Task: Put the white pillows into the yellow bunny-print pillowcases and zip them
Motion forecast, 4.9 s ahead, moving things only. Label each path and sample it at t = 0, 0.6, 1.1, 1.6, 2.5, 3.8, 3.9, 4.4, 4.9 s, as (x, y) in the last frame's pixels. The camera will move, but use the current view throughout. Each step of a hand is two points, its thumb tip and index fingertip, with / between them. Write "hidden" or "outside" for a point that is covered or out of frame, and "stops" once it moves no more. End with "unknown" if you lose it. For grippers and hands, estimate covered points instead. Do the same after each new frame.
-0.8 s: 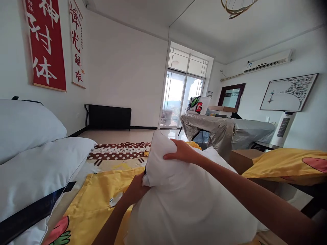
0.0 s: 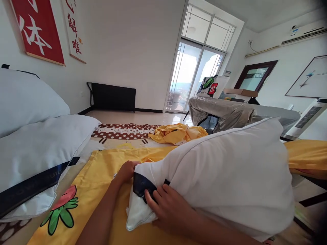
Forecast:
white pillow with navy band: (220, 180) (225, 178) (226, 187) (210, 186) (210, 194) (214, 189) (213, 189) (209, 186) (215, 190)
left hand: (139, 170)/(140, 172) (140, 162)/(140, 167) unknown
right hand: (152, 219)/(145, 192) (173, 177)/(161, 165) (178, 156)/(173, 158) unknown

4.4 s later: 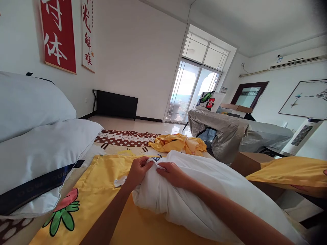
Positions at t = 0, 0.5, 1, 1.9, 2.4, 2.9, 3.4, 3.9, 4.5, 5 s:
white pillow with navy band: (207, 193) (212, 196) (212, 199) (215, 197) (209, 199) (216, 199) (218, 196) (207, 198) (209, 204) (203, 196)
left hand: (155, 163)/(154, 164) (156, 163)/(158, 162) (153, 169)/(163, 166) (155, 177)/(161, 186) (148, 183)/(151, 188) (151, 170)/(150, 172) (152, 170)/(148, 173) (147, 175)/(140, 176) (166, 174)/(165, 183) (151, 158)/(142, 170)
right hand: (157, 169)/(159, 174) (158, 164)/(155, 164) (188, 144)/(185, 146) (196, 144)/(190, 144) (189, 150)/(183, 150) (187, 153)/(182, 154) (197, 147)/(192, 149) (178, 151)/(175, 153) (167, 170)/(166, 174) (192, 184)/(184, 184)

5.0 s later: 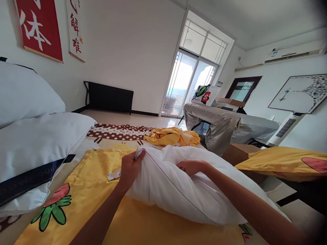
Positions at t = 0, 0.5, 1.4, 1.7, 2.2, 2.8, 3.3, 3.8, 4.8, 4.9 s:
white pillow with navy band: (194, 185) (195, 182) (197, 179) (196, 176) (212, 180) (274, 125) (217, 161) (200, 172) (191, 170) (189, 170)
yellow printed pillowcase: (138, 208) (138, 208) (138, 208) (138, 208) (138, 208) (138, 208) (143, 200) (139, 204) (136, 209) (136, 210)
left hand: (144, 151)/(135, 163) (143, 151)/(136, 164) (141, 148)/(137, 161) (147, 153)/(142, 166) (154, 162)/(156, 154) (135, 150)/(137, 155) (158, 208)/(157, 199) (147, 196)/(149, 199) (125, 167)/(128, 166) (124, 164)/(126, 163)
right hand: (184, 174)/(177, 175) (186, 178)/(180, 177) (153, 160)/(157, 142) (154, 157)/(150, 144) (180, 155)/(183, 164) (209, 128)/(226, 131) (184, 137)/(191, 143) (142, 157)/(147, 158) (133, 172)/(139, 172) (130, 178)/(137, 177)

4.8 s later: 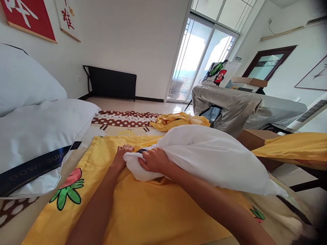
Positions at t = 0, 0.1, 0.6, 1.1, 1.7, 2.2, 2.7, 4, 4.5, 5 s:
white pillow with navy band: (204, 158) (202, 157) (201, 154) (202, 160) (203, 158) (201, 152) (204, 154) (207, 162) (207, 164) (206, 165)
yellow printed pillowcase: (146, 194) (146, 194) (142, 196) (141, 201) (145, 201) (158, 195) (158, 201) (147, 217) (142, 218) (137, 214)
left hand: (132, 153)/(135, 152) (131, 151)/(133, 149) (131, 145)/(132, 146) (136, 144)/(135, 145) (142, 142)/(140, 147) (142, 159)/(140, 165) (155, 189)/(159, 180) (136, 173)/(137, 176) (150, 178)/(147, 184) (147, 173)/(141, 180)
right hand: (140, 159)/(147, 158) (138, 165)/(145, 164) (135, 157)/(140, 157) (133, 172)/(135, 173) (132, 172)/(134, 173) (137, 151)/(138, 151) (135, 148)/(138, 150) (160, 166)/(147, 162) unknown

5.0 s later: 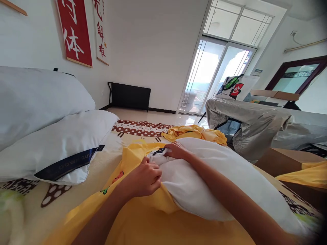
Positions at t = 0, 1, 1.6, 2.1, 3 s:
white pillow with navy band: (220, 180) (222, 186) (226, 187) (228, 185) (232, 181)
yellow printed pillowcase: (151, 211) (137, 210) (135, 212) (142, 206) (152, 206)
left hand: (159, 177)/(154, 183) (141, 172)/(144, 170) (151, 164)/(143, 171) (174, 179)/(168, 186) (171, 191)/(165, 195)
right hand: (164, 155)/(163, 149) (173, 188)/(159, 173) (170, 185)/(155, 174) unknown

